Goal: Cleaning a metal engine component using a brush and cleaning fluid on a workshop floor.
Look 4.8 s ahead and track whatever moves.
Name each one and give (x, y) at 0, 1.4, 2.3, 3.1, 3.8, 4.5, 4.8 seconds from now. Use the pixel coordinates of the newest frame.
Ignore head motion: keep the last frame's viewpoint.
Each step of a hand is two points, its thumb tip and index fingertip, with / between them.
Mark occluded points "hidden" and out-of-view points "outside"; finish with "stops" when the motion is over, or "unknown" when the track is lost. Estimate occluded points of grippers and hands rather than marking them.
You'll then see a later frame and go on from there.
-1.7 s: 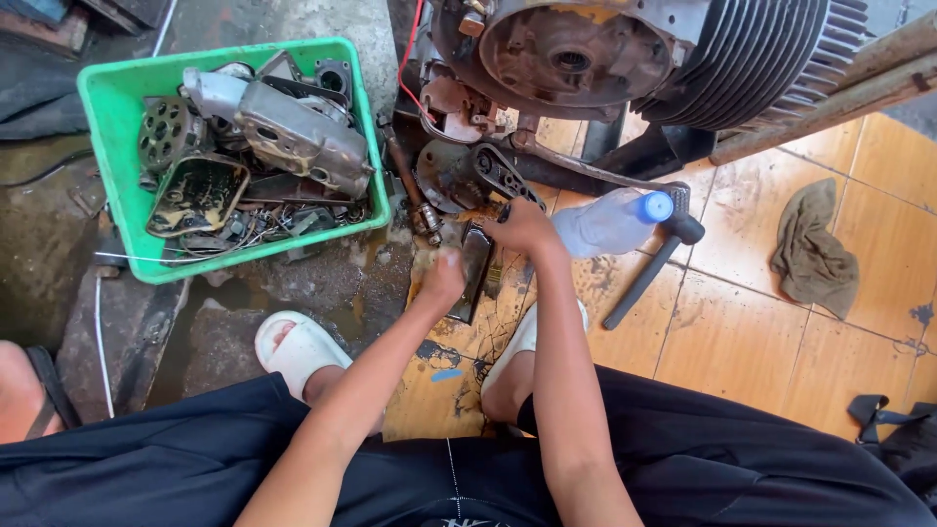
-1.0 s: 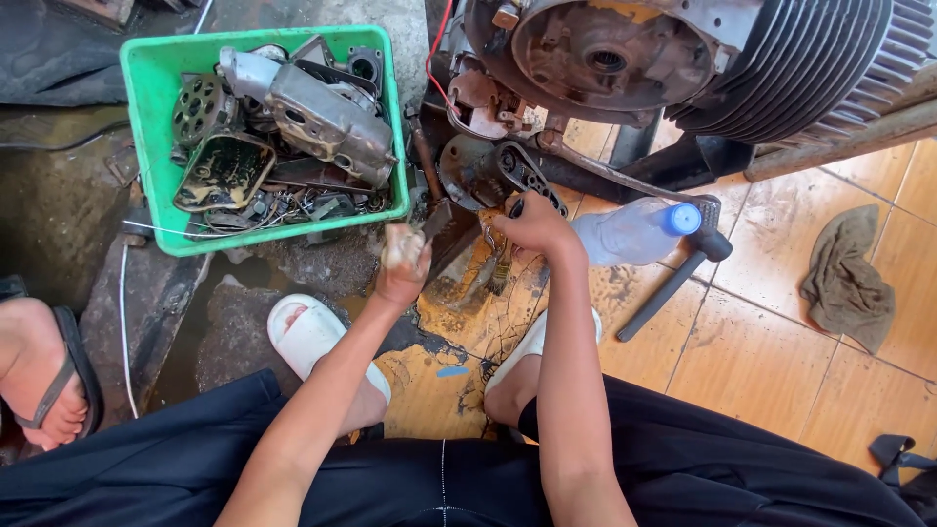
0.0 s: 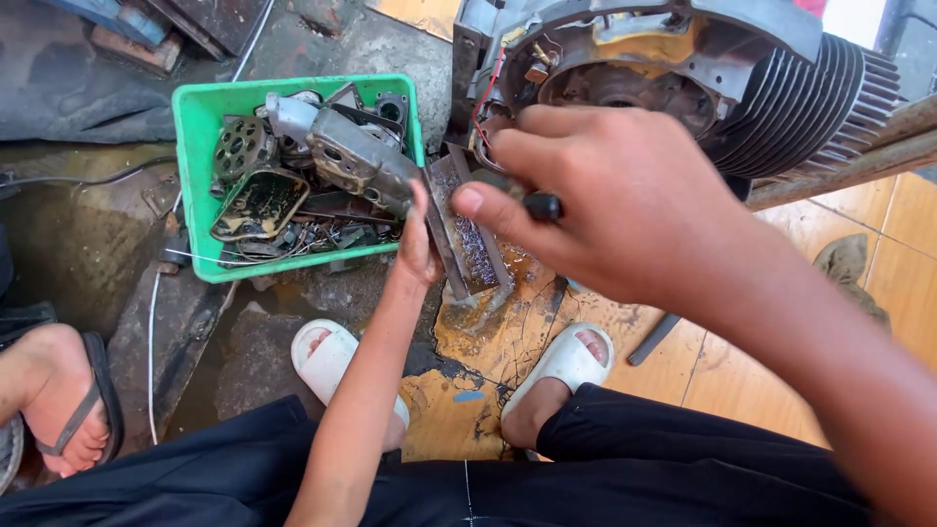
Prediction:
rusty U-shaped metal channel: (466, 227) (482, 256) (479, 254) (486, 257) stops
black-handled paintbrush: (527, 206) (518, 247) (524, 234) (524, 325) (531, 304) (548, 233) (551, 262)
left hand: (411, 180)/(474, 183) (459, 203)/(512, 214) (454, 208)/(466, 208) (468, 210)/(473, 211) (438, 220)/(461, 220) (478, 221)/(480, 223) (466, 214)/(471, 215)
right hand: (463, 201)/(534, 195) (510, 271)/(526, 271) (515, 254)/(531, 248) (525, 345)/(536, 344) (528, 331)/(535, 326) (548, 276)/(568, 273) (546, 297)/(564, 299)

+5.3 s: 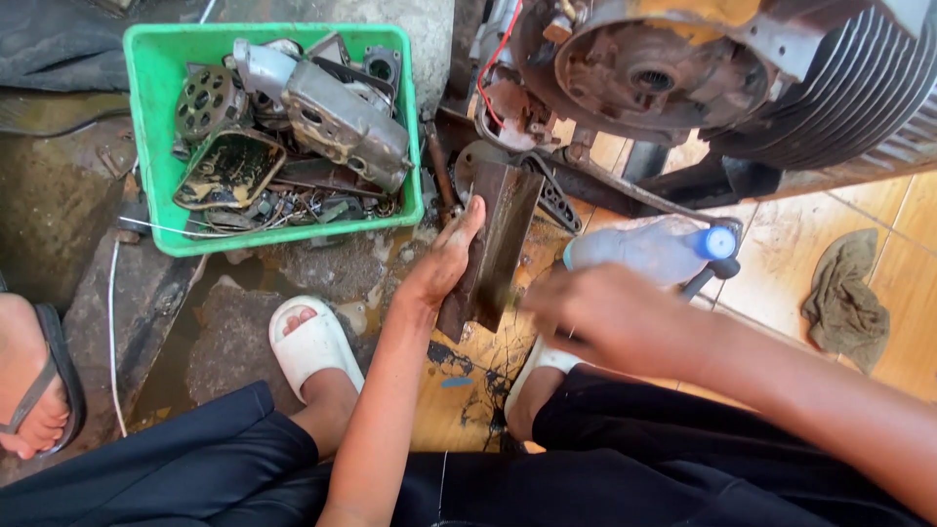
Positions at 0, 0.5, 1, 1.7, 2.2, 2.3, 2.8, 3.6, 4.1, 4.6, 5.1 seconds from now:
black-handled paintbrush: (536, 312) (535, 284) (548, 255) (551, 241) (519, 310) (540, 236) (518, 322) (553, 242) (524, 311) (542, 275) (528, 290)
left hand: (450, 202)/(467, 199) (456, 192)/(467, 190) (487, 215)/(465, 204) (509, 242)/(504, 205) (474, 239)/(488, 217) (475, 232)/(491, 210) (457, 224)/(489, 202) (462, 237)/(516, 239) (454, 211)/(525, 234) (440, 206)/(526, 268) (429, 194)/(514, 191)
right hand: (537, 337)/(554, 335) (535, 313)/(558, 311) (540, 285)/(554, 276) (545, 277)/(560, 271) (520, 333)/(528, 336) (531, 267)/(542, 261) (506, 331)/(516, 334) (536, 255)/(545, 252) (519, 315)/(517, 325) (521, 280)/(527, 293) (522, 299)/(526, 310)

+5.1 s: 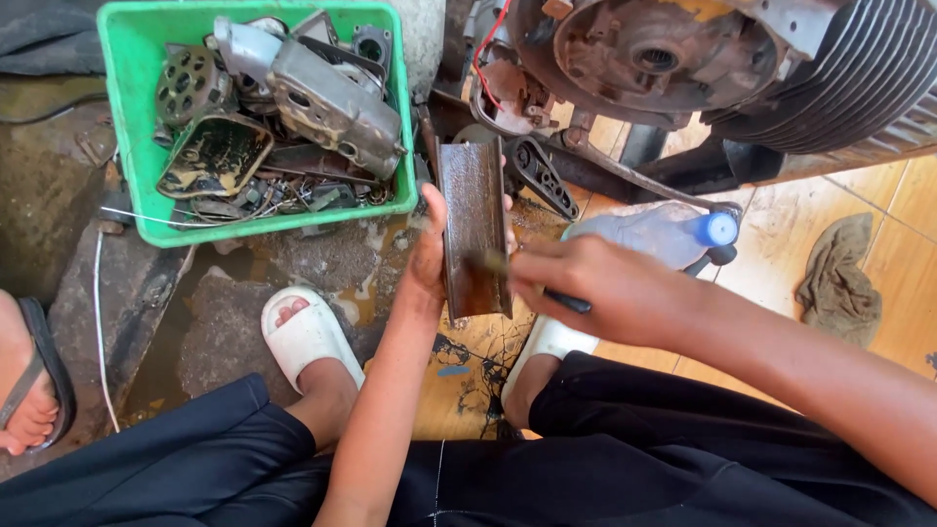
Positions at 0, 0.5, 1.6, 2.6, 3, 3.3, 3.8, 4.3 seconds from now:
black-handled paintbrush: (527, 280) (526, 320) (555, 227) (536, 296) (538, 298) (533, 305) (540, 264) (552, 230)
left hand: (423, 181)/(510, 178) (477, 202)/(485, 182) (493, 219)/(497, 193) (486, 210)/(487, 189) (465, 217)/(468, 197) (468, 209)/(469, 189) (472, 209)/(472, 188) (459, 202)/(479, 188)
right hand: (521, 290)/(525, 300) (516, 333)/(526, 342) (557, 268)/(562, 263) (535, 323)/(534, 315) (532, 326)/(540, 324) (541, 327)/(545, 324) (539, 300)/(547, 300) (557, 266)/(564, 259)

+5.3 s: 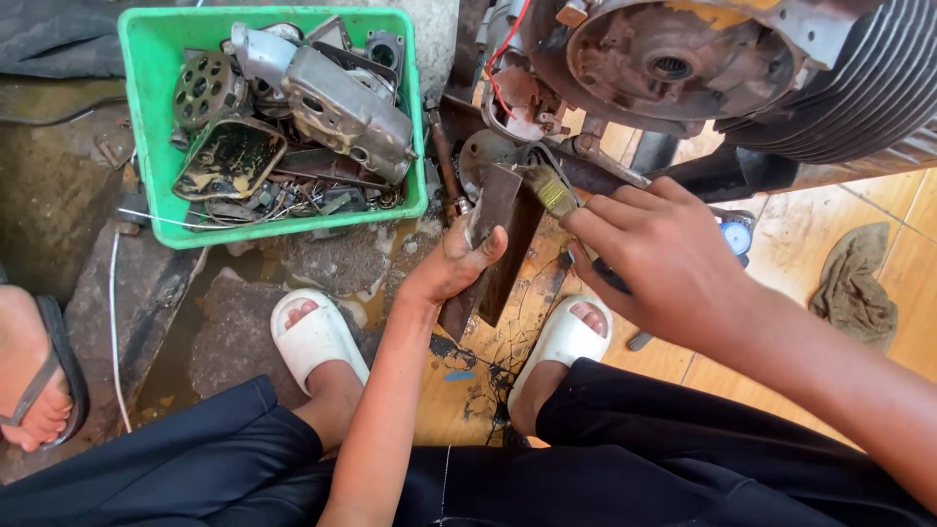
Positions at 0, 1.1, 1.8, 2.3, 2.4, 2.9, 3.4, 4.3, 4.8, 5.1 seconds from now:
rusty U-shaped metal channel: (495, 249) (489, 244) (483, 247) (494, 247) (491, 244) (476, 228) (474, 229) (484, 238) (489, 250) (488, 248)
black-handled paintbrush: (578, 227) (521, 320) (529, 258) (530, 348) (547, 289) (539, 316) (527, 346) (532, 312) (553, 234) (565, 213)
left hand: (507, 228)/(505, 209) (465, 213)/(493, 195) (443, 201)/(532, 212) (454, 207)/(535, 226) (470, 198)/(537, 217) (431, 196)/(508, 197) (431, 200)/(501, 200) (456, 209)/(519, 216) (444, 211)/(524, 245) (457, 228)/(522, 226)
right hand: (574, 246)/(587, 242) (525, 342)/(528, 347) (543, 290)/(537, 281) (532, 368)/(519, 363) (549, 319)/(537, 301) (537, 341)/(537, 330) (531, 365)/(527, 364) (518, 323)/(534, 329) (544, 255)/(544, 251) (557, 236)/(563, 235)

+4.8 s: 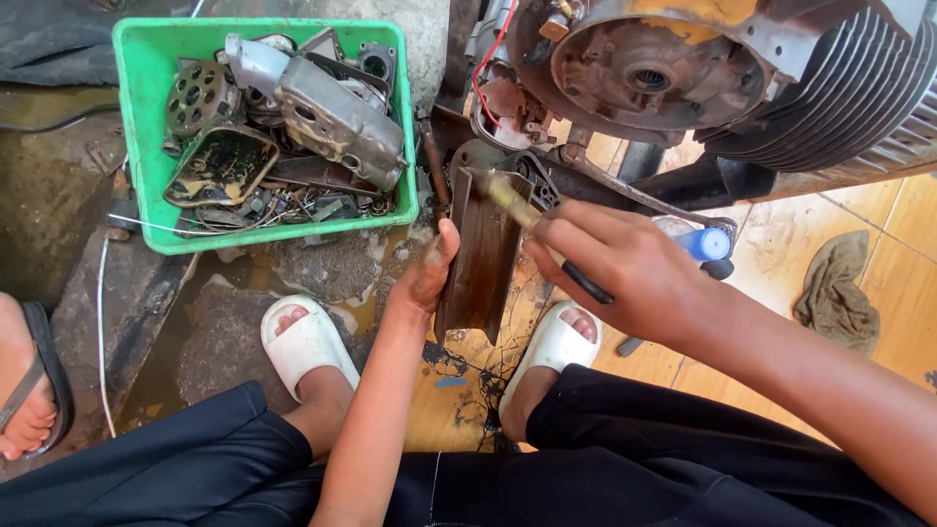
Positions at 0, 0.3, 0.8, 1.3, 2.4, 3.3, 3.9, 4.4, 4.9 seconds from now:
black-handled paintbrush: (543, 237) (555, 217) (553, 243) (521, 294) (546, 245) (519, 308) (528, 281) (524, 275) (515, 332)
left hand: (438, 215)/(516, 249) (451, 232)/(514, 230) (449, 226)/(509, 230) (444, 215)/(510, 217) (426, 214)/(518, 223) (429, 198)/(520, 213) (452, 211)/(522, 218) (429, 203)/(524, 187) (424, 210)/(523, 193)
right hand: (534, 258)/(534, 253) (547, 239)/(552, 238) (544, 261)/(552, 261) (513, 305)/(511, 310) (534, 255)/(533, 255) (506, 318)/(508, 319) (511, 293)/(503, 292) (511, 287)/(511, 290) (504, 340)/(499, 346)

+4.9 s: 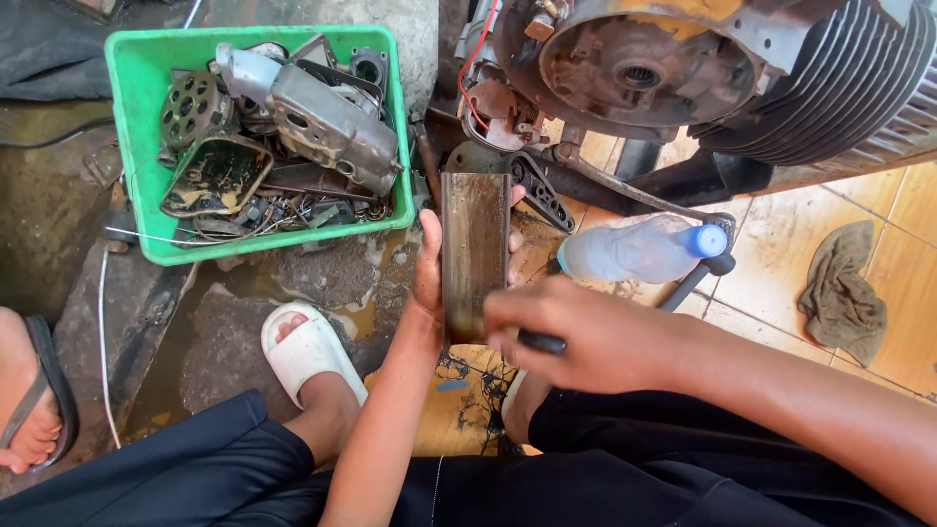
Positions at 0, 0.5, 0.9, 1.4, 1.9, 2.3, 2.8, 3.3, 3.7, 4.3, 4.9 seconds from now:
rusty U-shaped metal channel: (474, 258) (471, 251) (451, 242) (468, 248) (472, 250) (480, 257) (486, 262) (484, 264) (490, 263) (485, 257) (458, 241)
black-handled paintbrush: (509, 335) (504, 277) (502, 324) (499, 266) (521, 231) (531, 223) (531, 262) (529, 275) (536, 239) (520, 299) (506, 313)
left hand: (418, 214)/(517, 194) (415, 203)/(513, 182) (388, 199)/(473, 168) (404, 198)/(485, 173) (409, 196)/(513, 215) (433, 211)/(514, 232) (438, 208)/(525, 215) (441, 216)/(517, 273) (444, 216)/(526, 256) (432, 209)/(516, 190) (396, 200)/(476, 171)
right hand: (499, 343)/(494, 349) (498, 298)/(498, 295) (490, 331)/(488, 342) (500, 281)/(491, 279) (514, 253)/(527, 250) (523, 250)/(522, 242) (509, 271)/(506, 269) (505, 285)/(511, 285) (525, 254)/(525, 245) (499, 310)/(512, 314) (493, 321)/(504, 330)

